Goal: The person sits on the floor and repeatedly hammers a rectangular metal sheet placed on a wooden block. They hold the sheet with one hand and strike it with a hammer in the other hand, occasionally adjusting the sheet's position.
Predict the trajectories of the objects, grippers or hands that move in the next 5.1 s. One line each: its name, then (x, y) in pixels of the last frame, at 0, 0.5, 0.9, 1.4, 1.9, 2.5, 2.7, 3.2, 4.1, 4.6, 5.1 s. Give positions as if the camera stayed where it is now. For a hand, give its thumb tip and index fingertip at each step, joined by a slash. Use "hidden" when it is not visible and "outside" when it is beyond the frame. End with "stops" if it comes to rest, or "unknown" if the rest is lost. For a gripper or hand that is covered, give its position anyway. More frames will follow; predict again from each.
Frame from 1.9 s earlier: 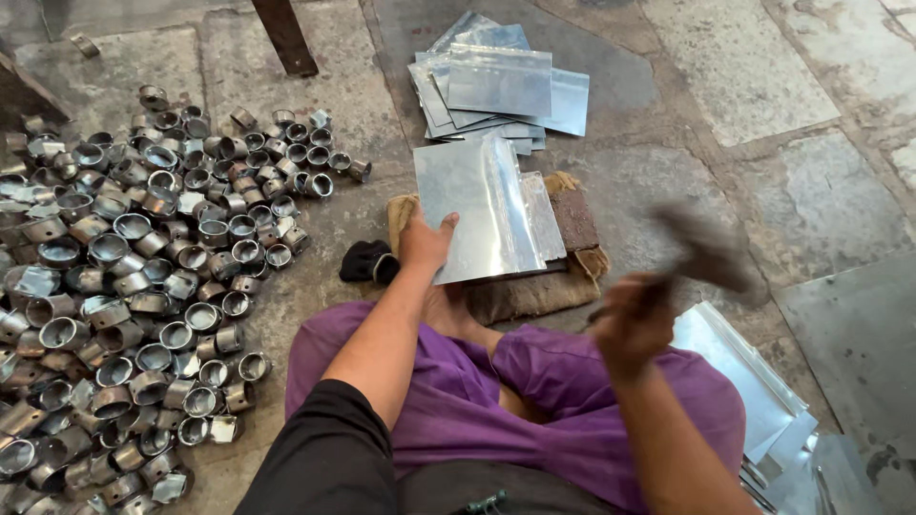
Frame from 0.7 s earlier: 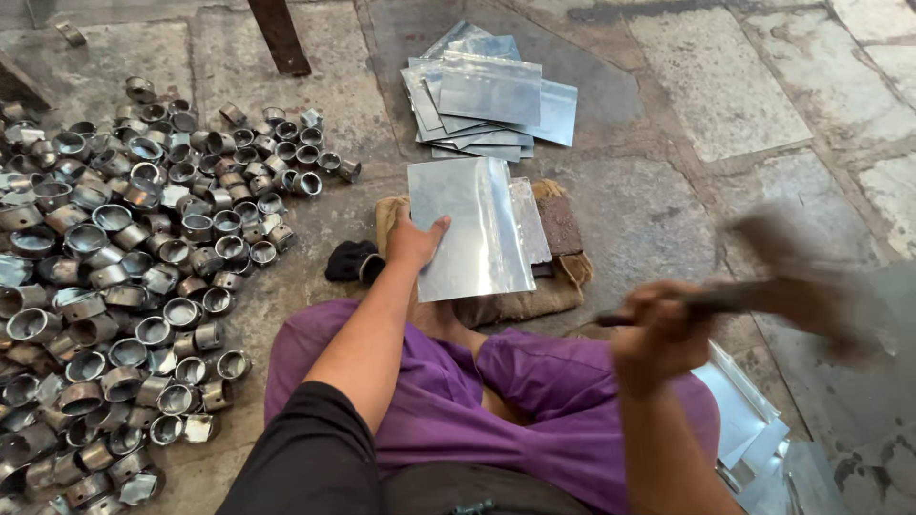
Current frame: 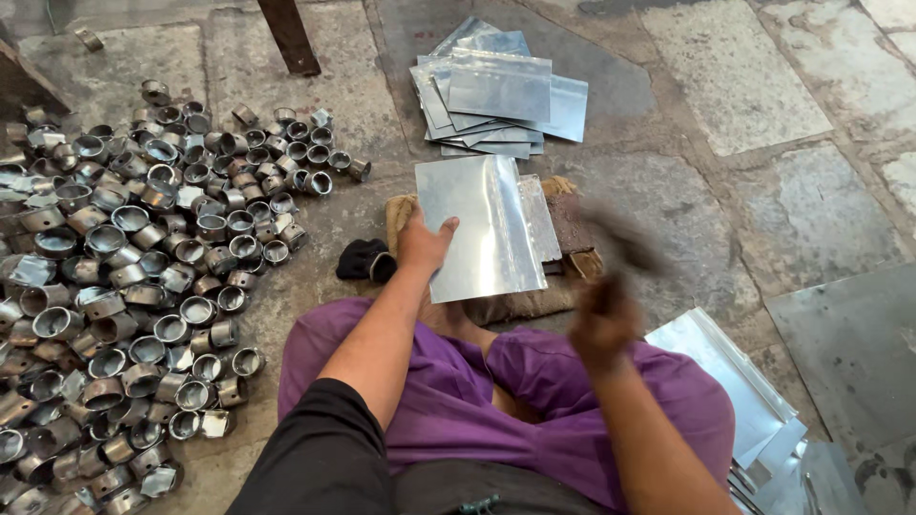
rectangular metal sheet: (478, 227) (478, 234) (475, 229) (478, 235) (482, 241) (482, 246) (482, 249) (481, 251) (485, 263) (483, 268) (482, 258)
hammer: (618, 260) (821, 282) (673, 181) (558, 221) (638, 257) (708, 261) (561, 205) (569, 220) (700, 139) (552, 187) (536, 205)
left hand: (455, 220)/(422, 202) (451, 224)/(428, 212) (448, 225)/(425, 214) (451, 225)/(426, 212) (455, 223)/(428, 208) (454, 229)/(429, 214) (456, 229)/(428, 209) (453, 235)/(420, 211) stops
right hand: (594, 283)/(607, 255) (679, 286)/(715, 254) (647, 246)/(664, 220) (569, 266)/(584, 241) (602, 287)/(611, 264) (626, 278)/(634, 271) (576, 266)/(588, 242) (580, 266)/(585, 248) (661, 235)/(684, 206) (570, 248)/(587, 216) (556, 246)/(564, 228)

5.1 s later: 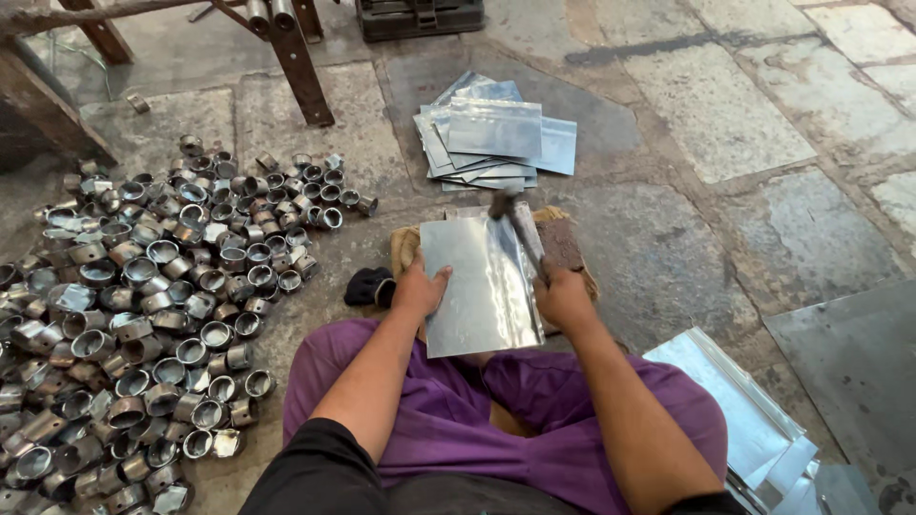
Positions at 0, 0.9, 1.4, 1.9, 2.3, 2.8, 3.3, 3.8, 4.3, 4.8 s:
rectangular metal sheet: (478, 285) (478, 278) (470, 269) (462, 256) (456, 246) (442, 237) (441, 241) (443, 243) (452, 260) (455, 277)
hammer: (520, 229) (570, 183) (567, 200) (586, 227) (527, 263) (544, 286) (680, 245) (567, 270) (547, 277) (537, 197)
left hand: (450, 270)/(414, 247) (445, 259)/(431, 253) (436, 251)/(421, 254) (426, 238)/(411, 236) (418, 233)/(407, 235) (404, 224)/(391, 232) (410, 226)/(395, 229) (412, 228)/(396, 232) (420, 240)/(406, 240) (427, 254)/(412, 252)
right hand: (541, 267)/(548, 250) (562, 260)/(575, 235) (560, 278)/(571, 255) (570, 302)/(583, 280) (549, 327)/(554, 301) (558, 345)/(567, 320) (627, 325)/(640, 301) (570, 339)/(583, 316) (566, 336)/(579, 313) (543, 258)/(545, 240)

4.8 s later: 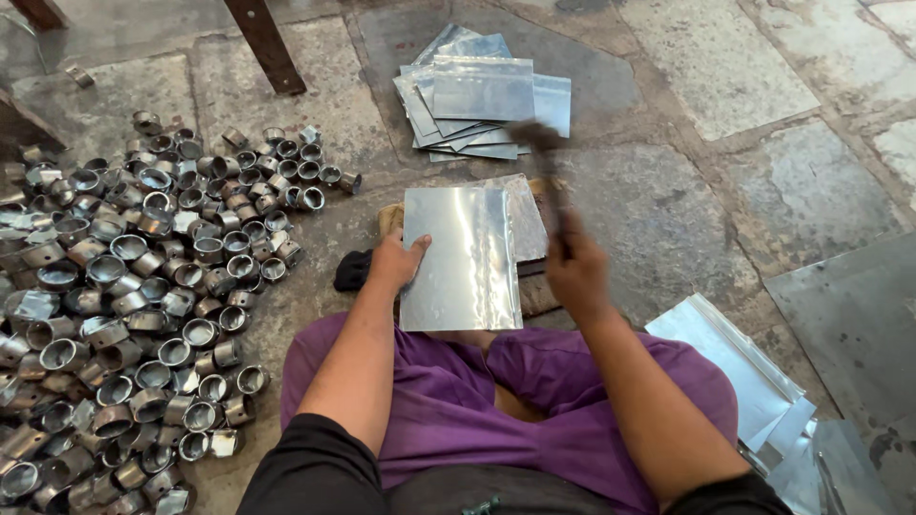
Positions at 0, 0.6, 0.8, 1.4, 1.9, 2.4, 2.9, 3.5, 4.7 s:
rectangular metal sheet: (458, 259) (459, 261) (453, 252) (480, 225) (466, 232) (436, 204) (437, 199) (436, 201) (442, 208)
hammer: (547, 175) (517, 205) (550, 230) (583, 247) (675, 215) (828, 296) (566, 235) (550, 235) (533, 260)
left hand: (428, 237)/(410, 235) (425, 238)/(411, 237) (418, 233)/(407, 232) (413, 225)/(429, 214) (432, 229)/(419, 234) (414, 213)/(395, 207) (415, 208)/(395, 203) (413, 204)/(395, 202) (418, 213)/(401, 212)
right hand: (555, 240)/(557, 220) (540, 257)/(544, 243) (562, 275)/(561, 273) (579, 275)/(576, 282) (631, 262)/(636, 241) (800, 288)/(772, 290) (577, 293)/(587, 268) (559, 281)/(566, 273) (568, 286)/(583, 269)

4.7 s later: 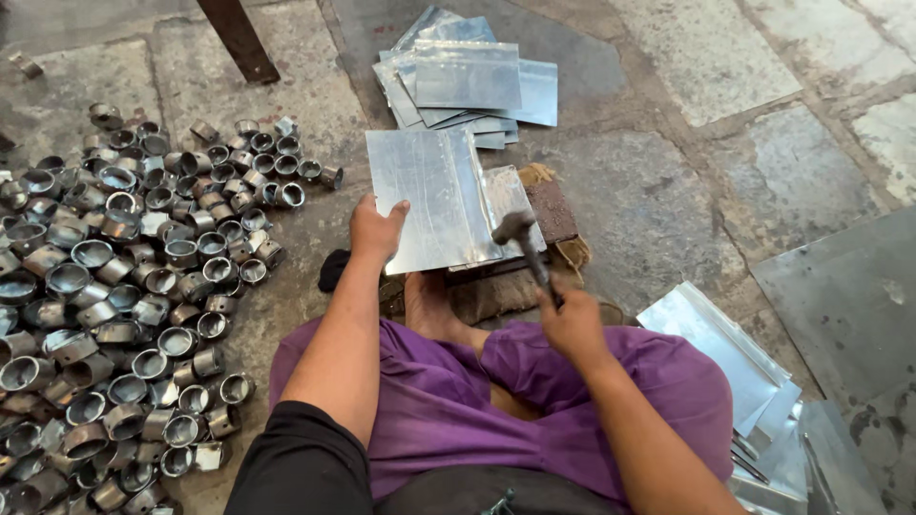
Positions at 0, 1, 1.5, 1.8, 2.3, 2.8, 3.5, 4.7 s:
rectangular metal sheet: (432, 199) (435, 207) (437, 205) (441, 205) (443, 213) (443, 206) (443, 211) (448, 212)
hammer: (528, 250) (829, 295) (725, 144) (600, 243) (817, 305) (756, 142) (832, 203) (781, 134)
right hand: (565, 276)/(579, 258) (731, 300)/(737, 265) (685, 245)/(688, 222) (591, 288)/(597, 266) (753, 295)/(793, 270) (689, 254)/(705, 209) (720, 277)/(720, 241) (701, 254)/(706, 211)

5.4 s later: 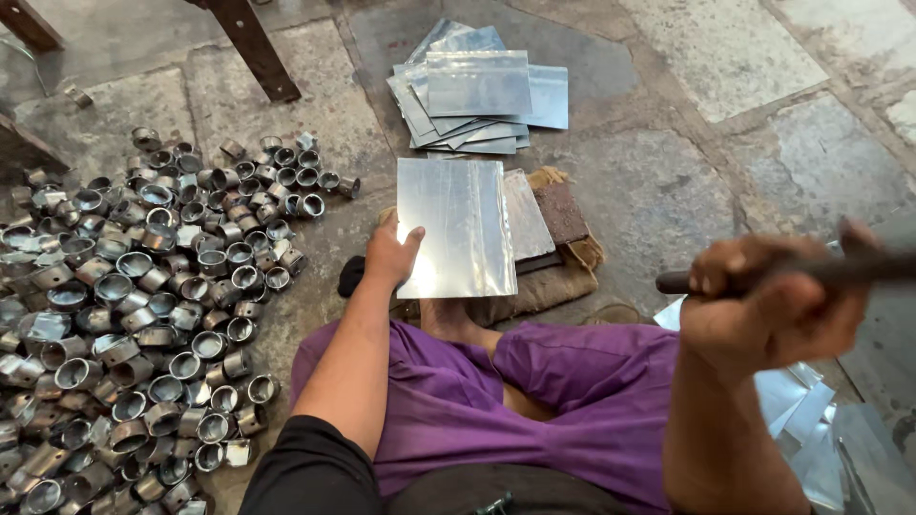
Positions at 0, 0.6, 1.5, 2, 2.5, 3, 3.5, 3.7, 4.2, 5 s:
rectangular metal sheet: (455, 229) (456, 230) (452, 231) (455, 232) (455, 240) (451, 239) (449, 236) (454, 242) stops
hammer: (837, 272) (825, 240) (533, 232) (727, 257) (838, 219) (686, 120) (589, 168) (837, 171) (620, 137) (837, 268)
right hand: (764, 295)/(783, 249) (729, 274)/(734, 239) (561, 263)/(567, 251) (636, 274)/(642, 263) (731, 251)/(747, 216) (647, 226)/(660, 204) (597, 234)/(611, 211) (752, 223)/(772, 187) (620, 225)/(636, 206) (677, 262)/(702, 232)

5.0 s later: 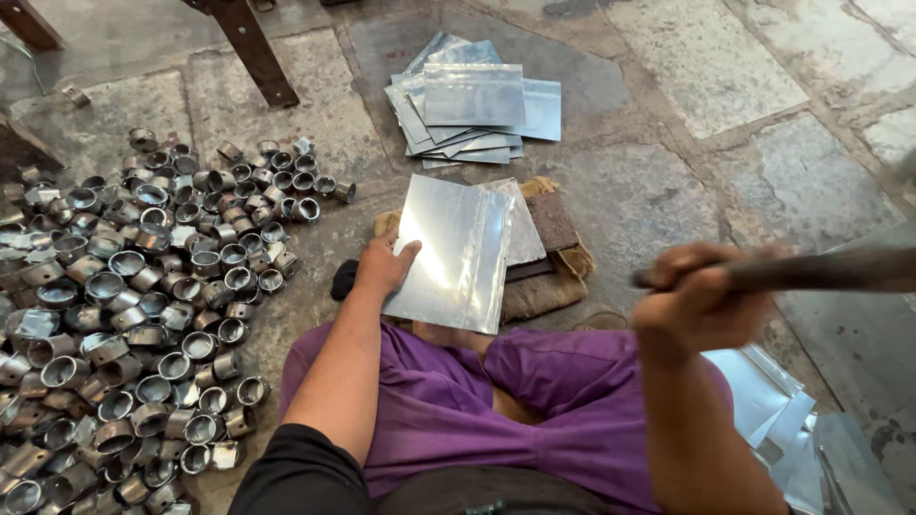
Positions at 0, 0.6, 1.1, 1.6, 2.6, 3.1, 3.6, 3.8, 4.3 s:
hammer: (816, 272) (827, 225) (663, 109) (574, 159) (540, 209) (536, 208) (541, 207) (587, 175) (542, 209)
right hand: (663, 266)/(687, 237) (692, 260)/(730, 228) (633, 219)/(652, 189) (585, 234)/(600, 206) (559, 252)/(567, 234) (555, 251)/(563, 229) (561, 251)/(569, 228) (581, 246)/(597, 216) (547, 239)/(555, 223)

